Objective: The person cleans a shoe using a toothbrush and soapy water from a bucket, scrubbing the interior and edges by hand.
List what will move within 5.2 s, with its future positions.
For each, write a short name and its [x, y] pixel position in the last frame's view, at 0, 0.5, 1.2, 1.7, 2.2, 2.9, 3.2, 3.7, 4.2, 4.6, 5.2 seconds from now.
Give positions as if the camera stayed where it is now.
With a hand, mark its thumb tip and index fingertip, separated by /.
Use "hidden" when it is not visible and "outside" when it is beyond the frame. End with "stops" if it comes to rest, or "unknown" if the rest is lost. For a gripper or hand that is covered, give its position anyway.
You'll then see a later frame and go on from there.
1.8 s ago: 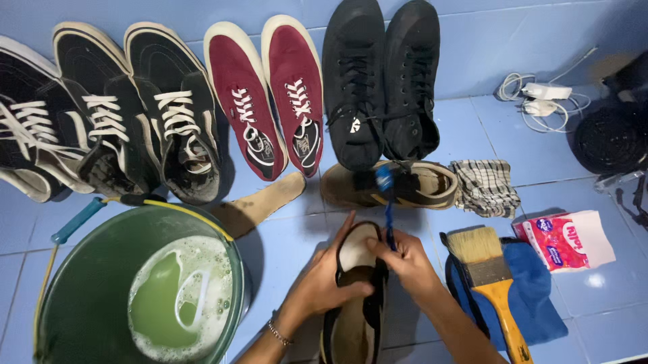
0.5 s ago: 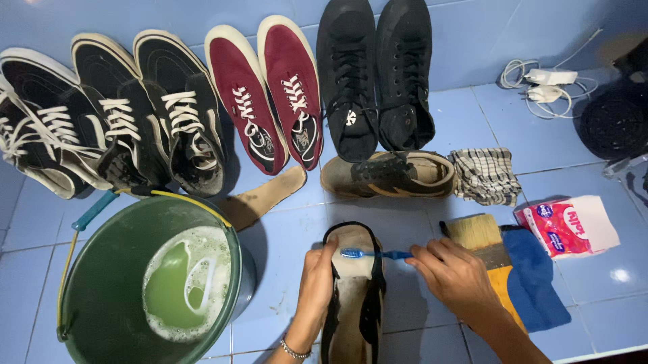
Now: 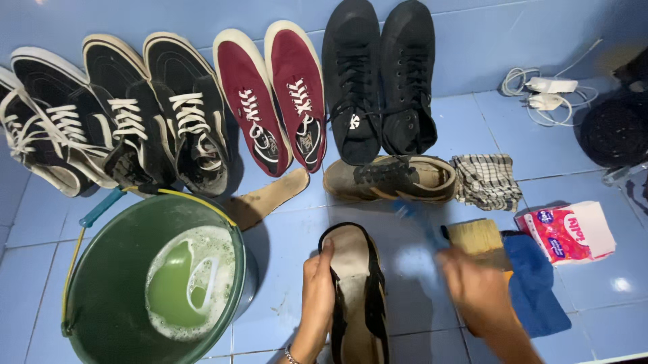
blue toothbrush: [427, 231] [369, 261] [372, 234] [380, 232] [386, 232] [365, 257] [367, 238] [356, 254] [357, 259] [370, 259] [370, 264]
left hand: [328, 240]/[319, 271] [310, 246]/[312, 282] [309, 259]/[320, 269] [307, 259]/[317, 269] [304, 258]/[312, 279] [303, 261]/[310, 275] [301, 261]/[311, 273] [301, 255]/[314, 280] [297, 255]/[306, 276] [300, 246]/[310, 274] [311, 233]/[307, 268]
right hand: [446, 268]/[440, 256] [388, 282]/[384, 264] [392, 259]/[393, 253] [396, 259]/[397, 251] [402, 256]/[407, 263] [384, 269]/[383, 267] [391, 261]/[391, 259] [378, 274]/[373, 271] [378, 277]/[385, 273] [389, 273]/[396, 275] [397, 267]/[403, 266]

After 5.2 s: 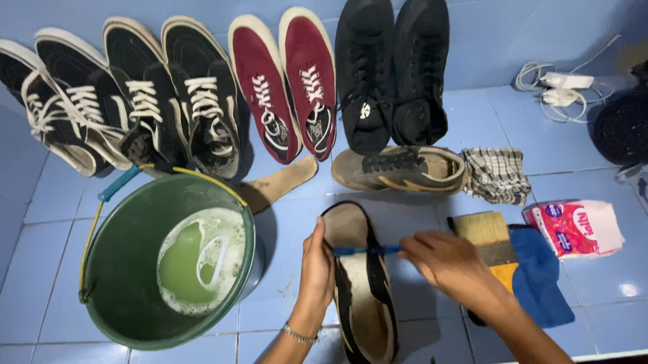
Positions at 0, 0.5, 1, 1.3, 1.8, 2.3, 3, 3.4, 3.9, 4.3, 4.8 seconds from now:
blue toothbrush: [375, 250] [371, 191] [271, 232] [204, 260] [164, 267] [319, 216] [389, 250] [380, 251] [389, 236] [396, 242] [395, 252]
unlaced black and tan sneaker: [360, 284] [359, 285] [359, 285] [359, 285] [359, 285] [359, 285] [360, 284] [354, 284] [351, 286] stops
left hand: [318, 219]/[313, 252] [231, 337]/[266, 313] outside/[137, 320] outside/[150, 322] outside/[147, 326] outside/[297, 355] [344, 218]/[320, 238] [351, 221]/[348, 238] [352, 221]/[344, 242] [356, 215]/[351, 239] [369, 209]/[365, 239]
right hand: [401, 254]/[408, 253] [396, 218]/[393, 204] [234, 218]/[238, 227] [208, 261]/[230, 249] [180, 262]/[200, 257] [345, 231]/[344, 243] [419, 256]/[409, 246] [405, 236]/[408, 238] [415, 229]/[416, 224] [416, 234]/[421, 234] [413, 242]/[425, 239]

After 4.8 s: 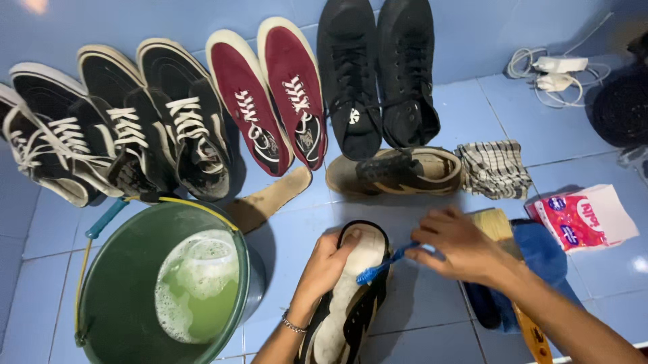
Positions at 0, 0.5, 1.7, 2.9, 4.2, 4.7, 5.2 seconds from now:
blue toothbrush: [393, 259] [395, 259] [402, 225] [410, 225] [380, 225] [376, 234] [388, 245]
left hand: [361, 220]/[359, 252] [360, 230]/[340, 247] [358, 234]/[337, 247] [367, 251]/[348, 266] [350, 231]/[344, 259] [350, 230]/[339, 256] [348, 232]/[358, 252]
right hand: [410, 248]/[423, 243] [406, 243]/[424, 234] [410, 223]/[427, 210] [410, 203]/[436, 216] [378, 206]/[406, 208] [378, 213]/[402, 214] [395, 217]/[422, 226]

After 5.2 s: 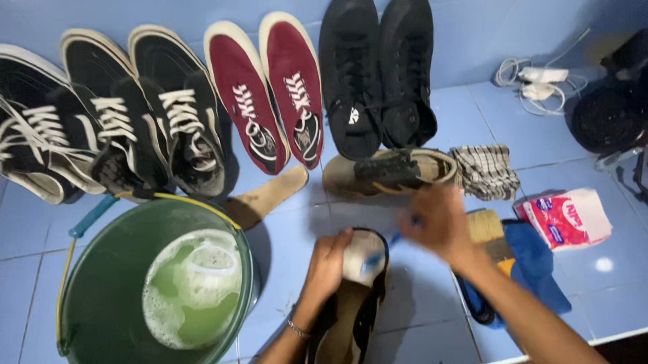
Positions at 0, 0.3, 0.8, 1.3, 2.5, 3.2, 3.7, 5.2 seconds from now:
blue toothbrush: [391, 243] [397, 223] [382, 234] [381, 239] [375, 261] [398, 212] [402, 208] [407, 221]
left hand: [350, 230]/[359, 250] [349, 227]/[356, 250] [345, 228]/[341, 255] [344, 227]/[346, 251] [340, 229]/[357, 251] [344, 229]/[346, 259] [345, 228]/[360, 252] [360, 238]/[351, 262]
right hand: [398, 215]/[425, 224] [403, 208]/[424, 224] [389, 215]/[406, 220] [394, 208]/[410, 215] [389, 212]/[404, 222] [416, 192]/[422, 210] [428, 183]/[423, 202] [416, 191]/[423, 196]

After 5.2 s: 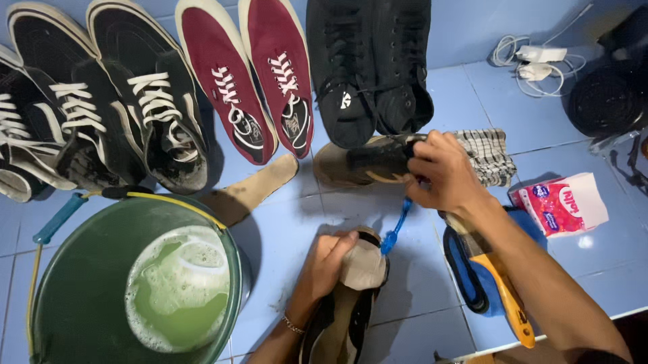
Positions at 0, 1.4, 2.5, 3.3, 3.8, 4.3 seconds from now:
blue toothbrush: [402, 217] [365, 245] [377, 267] [379, 263] [361, 273] [353, 229]
unlaced black and tan sneaker: [346, 304] [369, 306] [374, 311] [369, 308] [367, 310] [364, 305]
left hand: [353, 236]/[345, 261] [317, 257]/[341, 247] [326, 251]/[337, 223] [328, 241]/[347, 230] [331, 240]/[352, 232] [332, 236]/[349, 237]
right hand: [410, 186]/[418, 191] [396, 207]/[408, 221] [405, 229]/[417, 245] [403, 219]/[416, 234] [373, 232]/[381, 229] [356, 184]/[376, 190]

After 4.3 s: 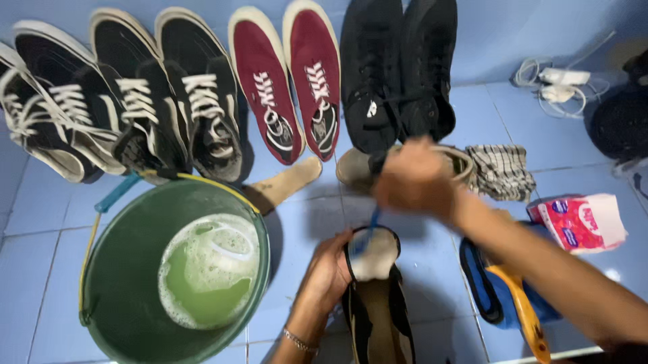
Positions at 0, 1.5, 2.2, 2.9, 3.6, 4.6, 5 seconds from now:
blue toothbrush: [373, 222] [394, 219] [374, 249] [382, 230] [388, 236] [394, 247] [379, 253]
unlaced black and tan sneaker: [378, 300] [373, 300] [371, 296] [375, 293] [373, 293] [374, 289] [364, 293]
left hand: [351, 233]/[367, 235] [337, 233]/[354, 229] [329, 232]/[343, 225] [332, 229]/[352, 222] [328, 226]/[345, 221] [352, 233]/[337, 255] [342, 221]/[343, 253]
right hand: [379, 181]/[397, 188] [415, 195]/[428, 216] [395, 210]/[410, 222] [405, 198]/[420, 215] [400, 209]/[412, 216] [419, 210]/[431, 226] [399, 213]/[413, 221]

